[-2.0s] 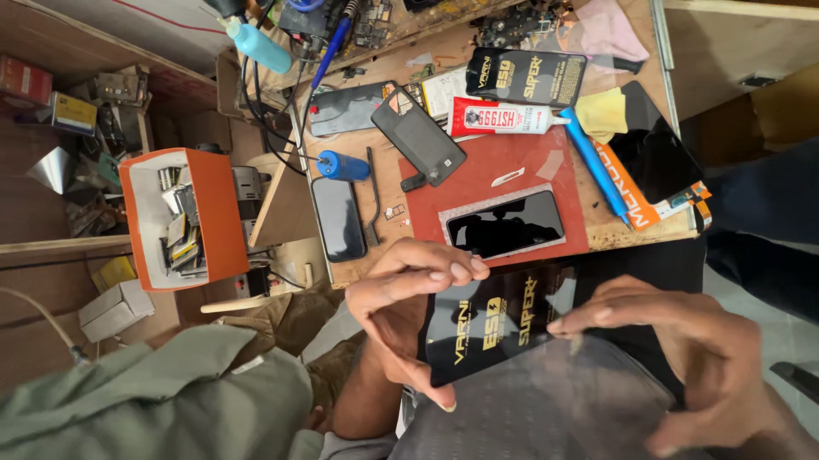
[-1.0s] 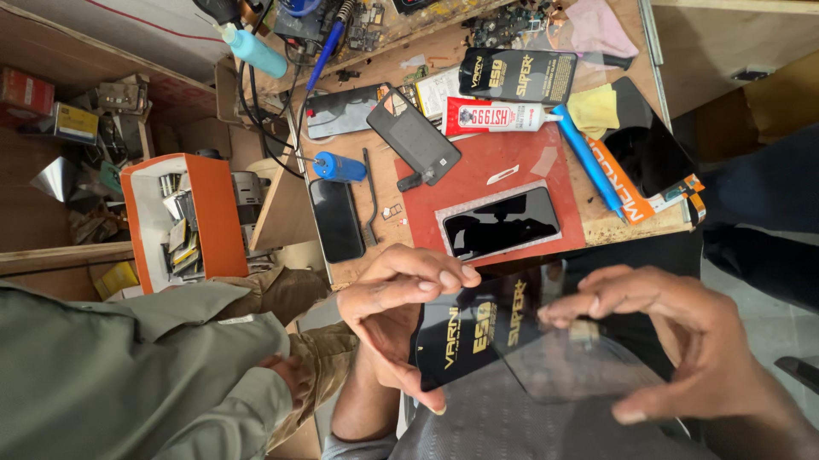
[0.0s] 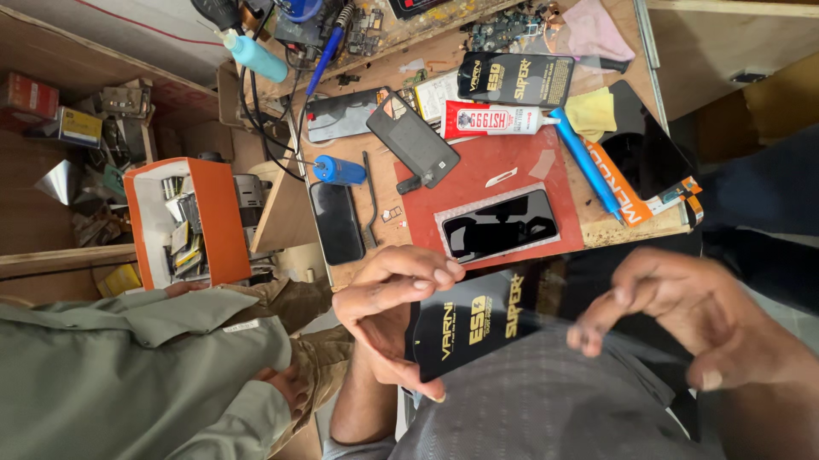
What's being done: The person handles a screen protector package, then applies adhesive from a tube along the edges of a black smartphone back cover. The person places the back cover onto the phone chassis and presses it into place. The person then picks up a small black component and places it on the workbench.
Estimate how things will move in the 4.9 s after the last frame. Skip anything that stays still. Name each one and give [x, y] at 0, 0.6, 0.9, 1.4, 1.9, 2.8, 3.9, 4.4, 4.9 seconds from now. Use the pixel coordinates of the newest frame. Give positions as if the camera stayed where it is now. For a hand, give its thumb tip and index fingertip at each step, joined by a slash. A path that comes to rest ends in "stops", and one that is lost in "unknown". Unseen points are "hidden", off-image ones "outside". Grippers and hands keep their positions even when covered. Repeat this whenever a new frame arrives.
black VARNI screen protector backing card: [486, 317] [482, 305] [472, 307] [470, 306] [479, 298] [476, 312] stops
clear glass screen protector: [633, 358] [512, 314] [559, 338] [570, 298] [504, 300] [492, 309] stops
left hand: [441, 397]/[431, 281] [441, 372]/[434, 252] [422, 376]/[423, 258] [420, 374]/[418, 258] [435, 361]/[431, 239] [425, 375]/[430, 254] [427, 384]/[433, 261] stops
right hand: [683, 383]/[618, 307] [514, 354]/[566, 288] [576, 381]/[579, 280] [596, 343]/[609, 257] [507, 344]/[568, 290] [496, 357]/[551, 307] [498, 356]/[548, 309] [496, 362]/[548, 311] [496, 365]/[548, 312]

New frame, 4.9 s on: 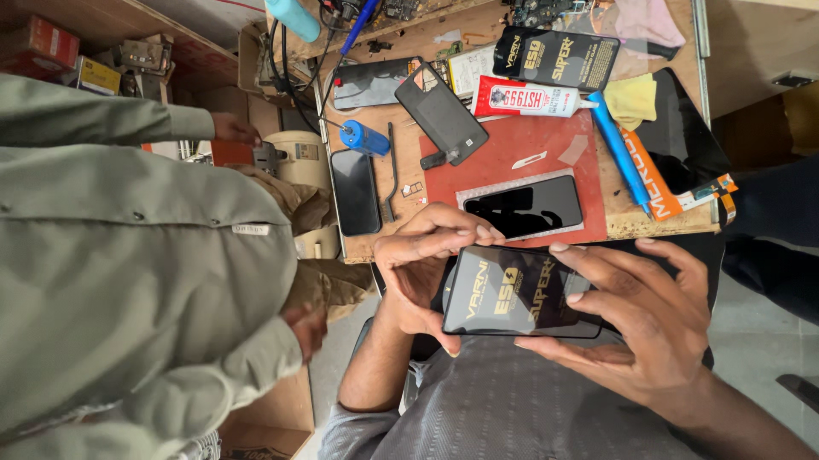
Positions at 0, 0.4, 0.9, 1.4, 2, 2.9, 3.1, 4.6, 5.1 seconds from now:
black VARNI screen protector backing card: [516, 291] [517, 290] [514, 290] [513, 290] [514, 291] [502, 284] [494, 283] [527, 264] [527, 268]
clear glass screen protector: [523, 293] [521, 291] [518, 292] [515, 292] [515, 292] [502, 284] [494, 283] [527, 264] [527, 268]
left hand: [453, 352]/[471, 233] [455, 355]/[472, 235] [454, 354]/[468, 237] [451, 357]/[468, 239] [450, 358]/[465, 242] [435, 343]/[449, 234] [428, 342]/[439, 232] [481, 228]/[484, 220] [495, 219]/[493, 220]
right hand: [523, 344]/[588, 293] [522, 338]/[581, 292] [522, 340]/[577, 295] [517, 340]/[570, 295] [513, 339]/[563, 277] [533, 320]/[547, 235] [537, 322]/[552, 234] [543, 245]/[556, 254] [537, 241]/[565, 258]

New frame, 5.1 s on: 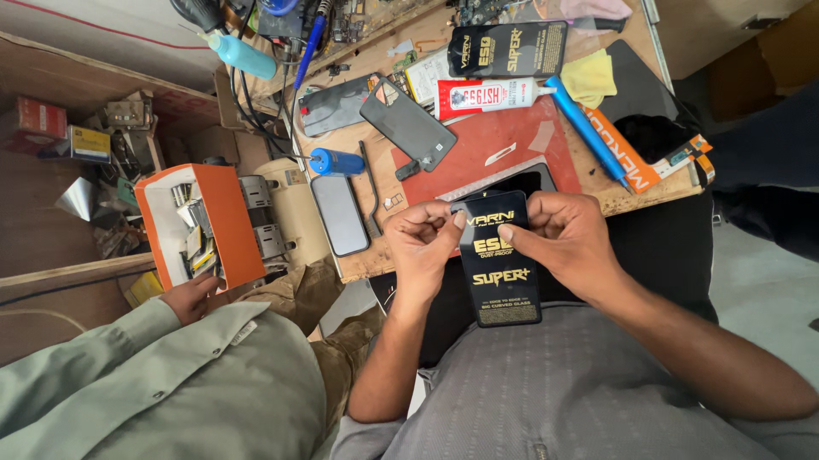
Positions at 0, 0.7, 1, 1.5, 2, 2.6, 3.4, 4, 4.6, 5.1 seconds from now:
black VARNI screen protector backing card: [499, 258] [503, 250] [513, 237] [486, 206] [479, 201] [474, 196] [453, 183] [454, 186] [446, 181] [490, 147]
clear glass screen protector: [499, 258] [503, 250] [513, 237] [486, 206] [479, 201] [474, 196] [453, 183] [454, 186] [446, 181] [490, 147]
left hand: [462, 214]/[460, 216] [466, 213]/[461, 221] [483, 242]/[479, 241] [458, 217]/[457, 219] [451, 211]/[452, 212] [446, 202]/[446, 205] [429, 199]/[427, 202] [428, 199]/[429, 205] [422, 194]/[421, 201] [470, 230]/[476, 224]
right hand: [504, 230]/[534, 243] [508, 220]/[527, 231] [527, 209]/[532, 213] [514, 222]/[512, 220] [510, 227]/[516, 233] [506, 245]/[502, 228] [511, 239]/[508, 234] [517, 225]/[509, 233] [514, 237]/[506, 240] [526, 220]/[519, 215]

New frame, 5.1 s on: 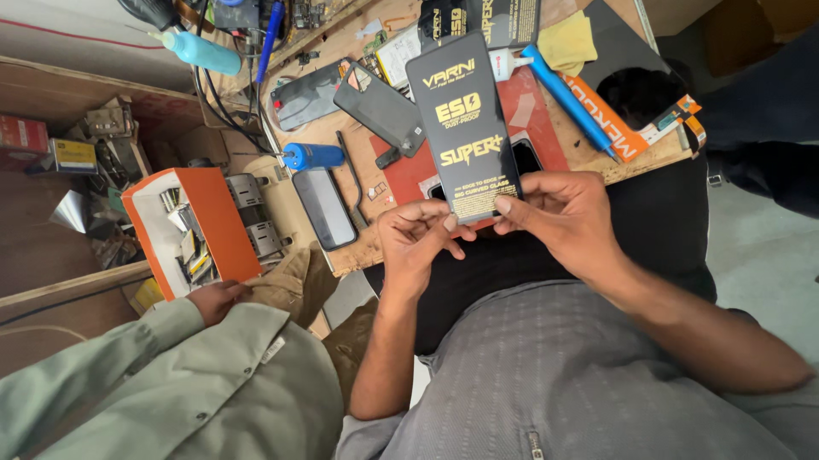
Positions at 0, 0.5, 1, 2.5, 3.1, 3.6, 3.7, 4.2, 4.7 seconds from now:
black VARNI screen protector backing card: [463, 129] [472, 127] outside hidden hidden hidden hidden hidden hidden
clear glass screen protector: [463, 129] [472, 127] outside hidden hidden hidden hidden hidden hidden
black smartphone with open back: [489, 175] [489, 175] [489, 175] [489, 175] [479, 189] [487, 195] [482, 189] [480, 193] [472, 199]
left hand: [451, 217]/[457, 210] [451, 208]/[463, 203] [399, 237]/[414, 210] [417, 273]/[401, 264] [450, 215]/[424, 186] [462, 212]/[442, 196] [455, 210]/[439, 197] [465, 236]/[452, 223] [459, 238]/[422, 195]
right hand: [506, 202]/[498, 198] [511, 204]/[504, 203] outside unknown

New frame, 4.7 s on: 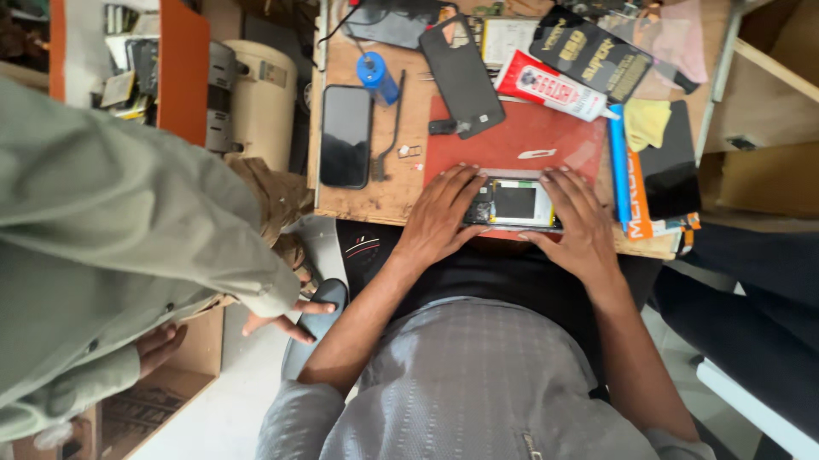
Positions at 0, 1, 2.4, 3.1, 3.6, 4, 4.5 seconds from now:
red and white adhesive tube: [553, 88] [553, 88] [678, 209] [474, 230] [429, 218] [413, 211] [410, 211]
black smartphone back cover: [462, 77] [462, 77] [493, 55] [437, 222] [391, 214] [377, 215] [374, 218]
small white tube cap: [612, 115] [612, 115] hidden [521, 256] [476, 251] [458, 231] [509, 156]
left hand: [486, 230]/[482, 174] [411, 179]/[408, 166] [503, 78]/[475, 29] [442, 242]/[456, 219] [382, 229]/[399, 204] [362, 222]/[377, 192] [361, 224]/[370, 192]
right hand: [521, 236]/[543, 177] [570, 227]/[586, 229] [683, 259]/[675, 215] [521, 255]/[514, 258] [483, 262]/[480, 242] [453, 237]/[453, 223] [506, 162]/[505, 146]

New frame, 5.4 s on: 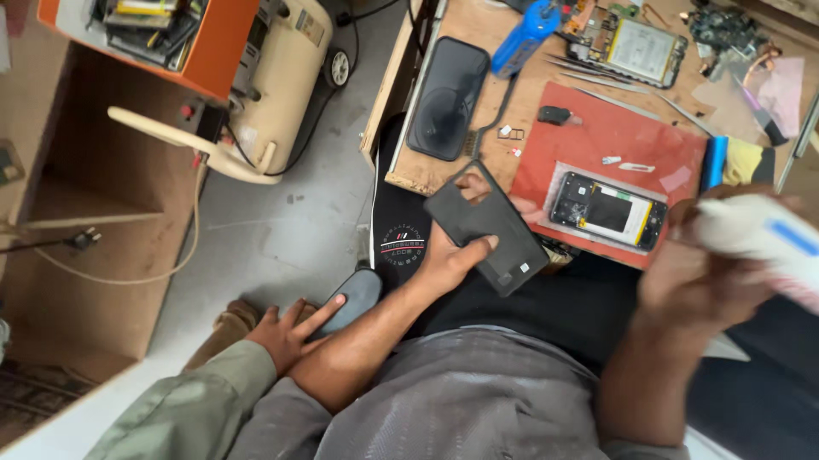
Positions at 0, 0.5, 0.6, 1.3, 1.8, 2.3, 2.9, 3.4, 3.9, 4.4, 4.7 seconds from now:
red and white adhesive tube: [781, 245] [552, 295] [548, 294] [540, 296] [541, 295] [543, 295] [543, 293] [545, 294] [549, 290] [556, 287] [561, 282]
black smartphone back cover: [486, 229] [495, 229] [499, 228] [501, 229] [503, 230] [501, 230] [502, 229] [503, 231] [500, 237] stops
left hand: [490, 242]/[494, 204] [513, 249]/[523, 196] [515, 250]/[526, 195] [513, 245]/[535, 203] [520, 251]/[538, 204] [516, 245]/[536, 205] [517, 251]/[536, 205] [518, 255]/[532, 204] [515, 258]/[533, 214] [516, 259]/[530, 217] [512, 256]/[523, 219]
right hand: [737, 272]/[741, 213] [501, 299]/[523, 232] [495, 298]/[517, 233] [490, 291]/[513, 233] [489, 290]/[514, 232] [489, 287]/[515, 232] [492, 287]/[519, 231] [496, 284]/[523, 228] [499, 280]/[528, 227] [501, 273]/[532, 222] [505, 273]/[538, 218]

